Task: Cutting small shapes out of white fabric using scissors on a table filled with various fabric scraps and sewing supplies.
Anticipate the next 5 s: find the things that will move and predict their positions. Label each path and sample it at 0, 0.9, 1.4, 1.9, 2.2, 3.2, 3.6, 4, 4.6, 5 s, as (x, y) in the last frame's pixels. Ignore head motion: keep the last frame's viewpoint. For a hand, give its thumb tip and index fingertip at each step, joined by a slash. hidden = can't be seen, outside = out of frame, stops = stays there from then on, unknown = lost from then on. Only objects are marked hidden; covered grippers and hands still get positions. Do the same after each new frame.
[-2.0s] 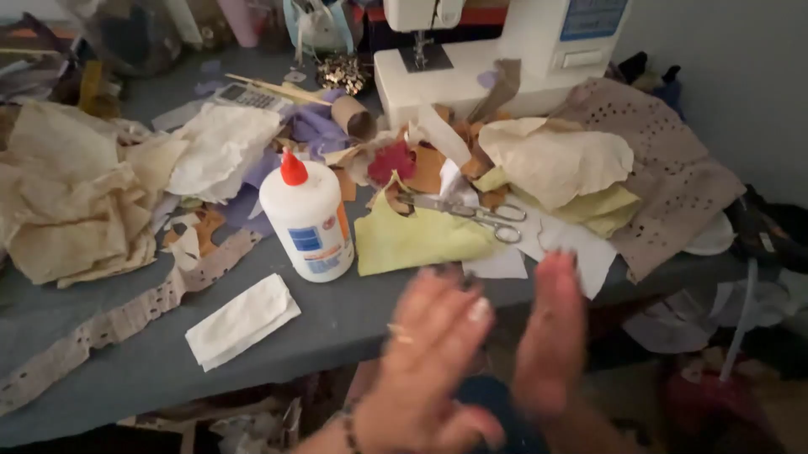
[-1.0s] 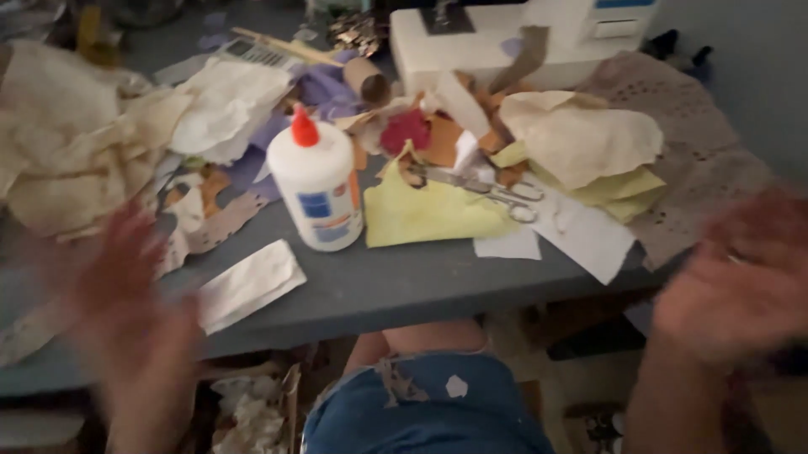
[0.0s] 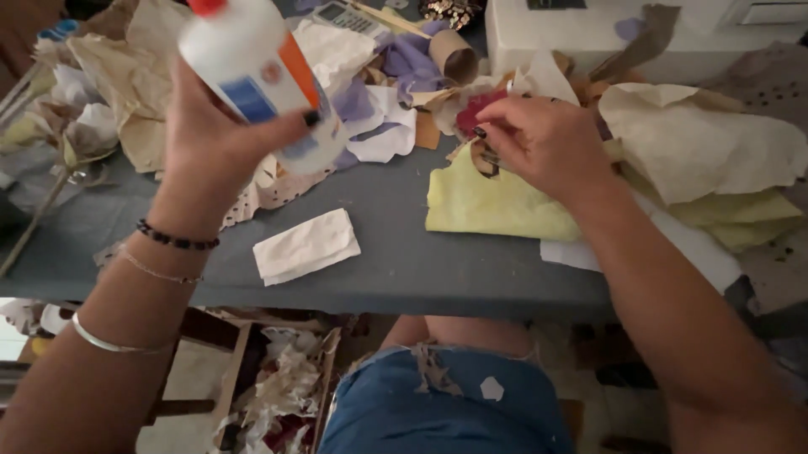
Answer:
white glue bottle with red cap: (259, 78) (343, 43) (328, 45) stops
single wooden skewer: hidden hidden hidden hidden hidden (484, 97) (472, 69) (364, 148) (380, 179) (380, 179)
bundle of wooden skewers: (394, 19) (394, 19) (394, 19) (394, 19) (386, 18) outside outside outside outside outside
left hand: (313, 128)/(244, 39) (373, 73)/(304, 4) (347, 73)/(319, 77) (367, 112)/(339, 128) (352, 99)/(327, 125) outside outside (466, 191)/(491, 198) (468, 27)/(474, 3) outside/(426, 10)
right hand: (485, 128)/(481, 118) (492, 128)/(487, 116) (497, 105)/(487, 98) (419, 20)/(421, 27) (428, 17)/(429, 38) (503, 28)/(500, 31) (521, 37)/(514, 34) (538, 20)/(535, 14) (500, 49)/(498, 38) (513, 71)/(499, 61)

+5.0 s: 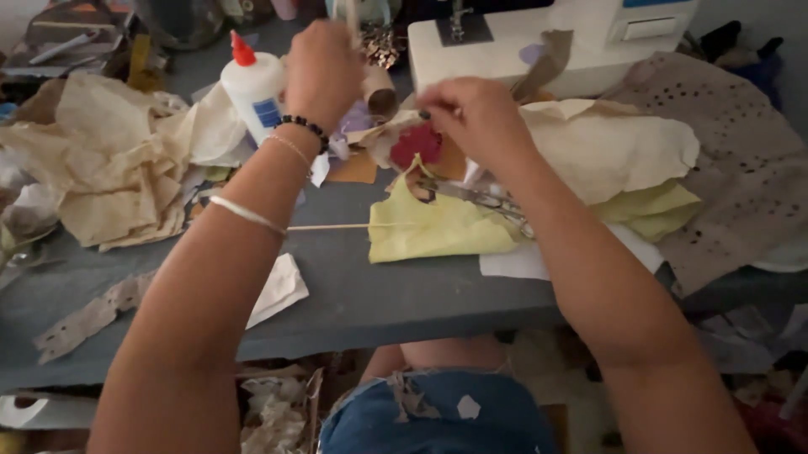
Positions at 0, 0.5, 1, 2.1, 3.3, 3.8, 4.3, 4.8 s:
single wooden skewer: (322, 227) (322, 227) (328, 221) (366, 282) stops
bundle of wooden skewers: (352, 18) (335, 81) stops
dark red flower-shaped cutout: (415, 145) (415, 145) (410, 150) (386, 120) (381, 140) (387, 144) (397, 135) (383, 159)
left hand: (341, 59)/(349, 68) (365, 140)/(351, 146) (302, 223)/(309, 236) (390, 123)/(388, 108) (371, 121)/(377, 116) (375, 124)/(386, 106) (368, 121)/(361, 80) outside/(9, 271)
right hand: (432, 113)/(419, 106) (419, 153)/(444, 153) (427, 147)/(442, 142) (410, 135)/(410, 96) (410, 122)/(407, 116) (407, 120)/(407, 107) (419, 111)/(417, 103) (415, 115)/(408, 115)

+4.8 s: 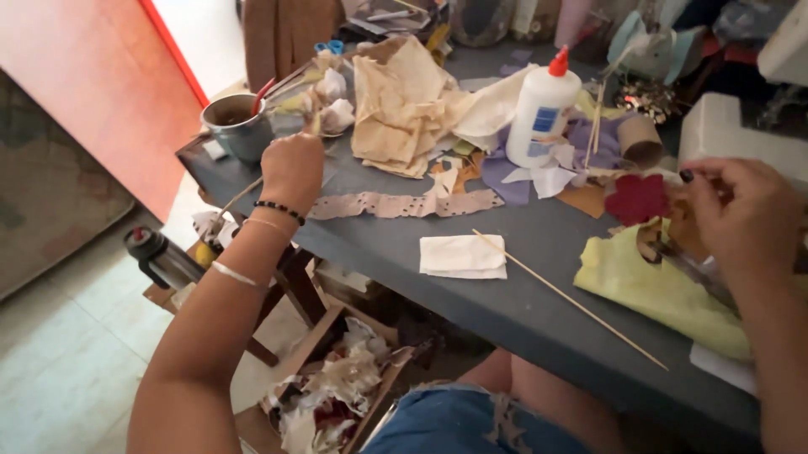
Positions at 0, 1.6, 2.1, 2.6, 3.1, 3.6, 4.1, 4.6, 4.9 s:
single wooden skewer: (568, 299) (568, 299) (568, 299) (568, 299) (568, 299) (568, 299) (567, 290) (559, 218) (555, 172)
dark red flower-shaped cutout: (638, 199) hidden (639, 197) (637, 197) (645, 193) (667, 190) (693, 183) (718, 181) (685, 172)
white fabric rose on a stem: (335, 117) (245, 255) (289, 124) (325, 114) (326, 120) (338, 114) hidden hidden hidden
left hand: (302, 156)/(312, 151) (210, 273)/(214, 258) (235, 224)/(252, 202) (280, 170)/(282, 174) (276, 172)/(277, 176) (341, 159)/(328, 174) (506, 279)/(559, 272) (534, 221)/(584, 223) (532, 179)/(549, 187)

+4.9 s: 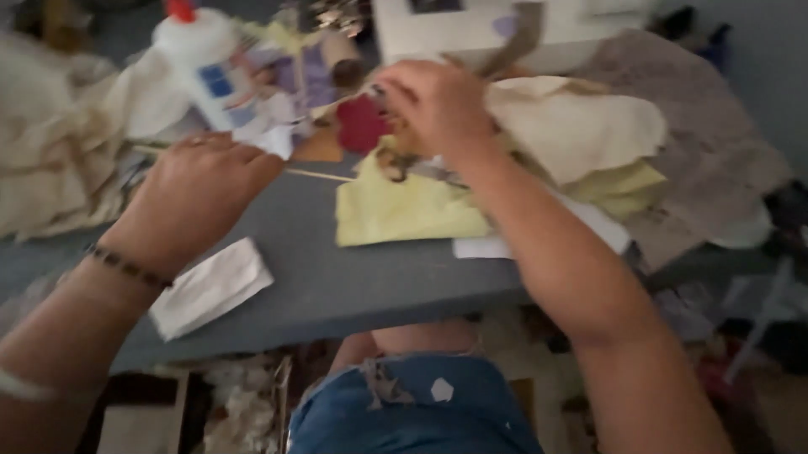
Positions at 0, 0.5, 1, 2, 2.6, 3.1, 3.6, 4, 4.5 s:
single wooden skewer: (259, 166) (252, 170) (226, 179) stops
dark red flower-shaped cutout: (361, 124) (355, 126) (331, 128) stops
folded lime yellow fabric: (404, 208) (404, 208) (403, 210) (432, 169) (407, 187) stops
small beige fabric scrap: hidden hidden hidden (400, 53) (376, 89) (388, 139) (376, 150) (366, 158) (366, 158)
sheer off-white fabric scrap: (449, 88) (449, 88) (449, 88) (449, 88) (452, 65) (454, 46) (497, 38) (440, 43) (406, 80)
left hand: (247, 180)/(268, 180) (223, 180)/(226, 181) (345, 220)/(338, 200) (372, 164)/(382, 153) (357, 72)/(363, 62) (374, 110)/(392, 81) (432, 161)/(438, 141) (455, 54)/(417, 25) (390, 73)/(410, 51)
right hand: (380, 83)/(375, 85) (380, 98)/(368, 94) (384, 182)/(384, 164) (433, 37)/(443, 10) (396, 52)/outside (468, 58)/(468, 15) (525, 4)/outside (473, 25)/(478, 58) (420, 88)/(417, 9)

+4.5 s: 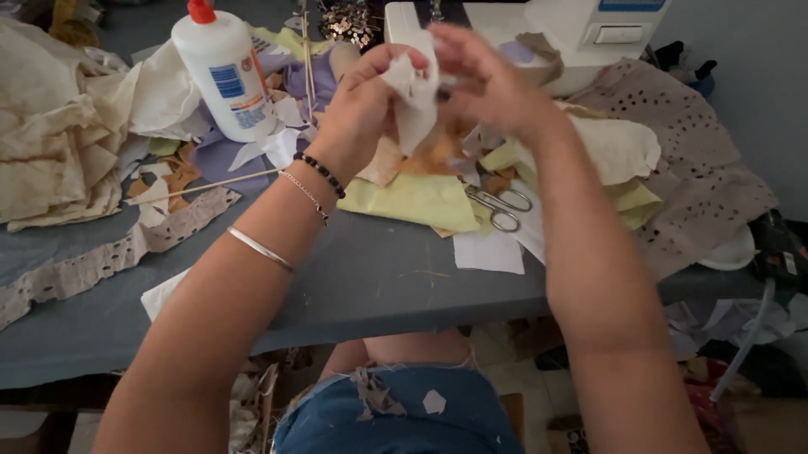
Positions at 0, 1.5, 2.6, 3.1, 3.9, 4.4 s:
sheer off-white fabric scrap: (414, 95) (370, 114) stops
bunch of cream and olive green fabric: (619, 158) (631, 121) (576, 138) stops
rectangular white fabric sheet: (530, 230) (530, 230) (530, 230) (576, 202) (647, 153) (495, 226)
left hand: (399, 87)/(420, 68) (256, 360)/(268, 307) (230, 391)/(234, 341) (201, 380)/(209, 343) (216, 376)/(225, 339) (282, 387)/(292, 358)
right hand: (429, 103)/(429, 29) (674, 17)/(638, 7) (555, 274)/(535, 231) (664, 179)/(654, 163) (745, 122)/(734, 150) (595, 264)/(597, 252)

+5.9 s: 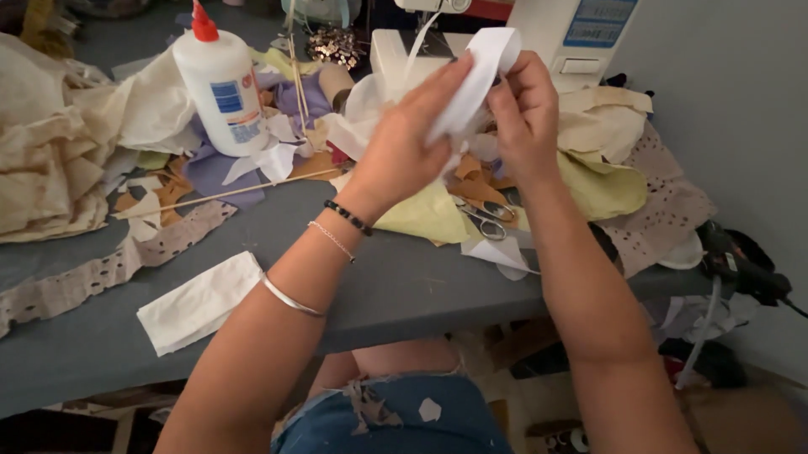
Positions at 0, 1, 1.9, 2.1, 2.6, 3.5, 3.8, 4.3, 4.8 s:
rectangular white fabric sheet: (473, 86) (457, 112) (424, 92) (368, 110) (255, 31) (317, 150) (390, 231) (312, 251) (306, 281)
left hand: (447, 137)/(465, 56) (401, 69)/(404, 97) (283, 22)/(305, 42) (231, 17)/(256, 32) outside (11, 154)/(47, 148) (107, 343)/(137, 298) (182, 248)/(195, 225) (153, 278)/(134, 199)
right hand: (491, 82)/(487, 69) (520, 91)/(509, 66) (538, 70)/(540, 48) (568, 47)/(553, 73) (580, 58)/(576, 91) (409, 200)/(426, 162) (513, 208)/(519, 212) (409, 205)/(431, 207) (436, 215)/(428, 204)

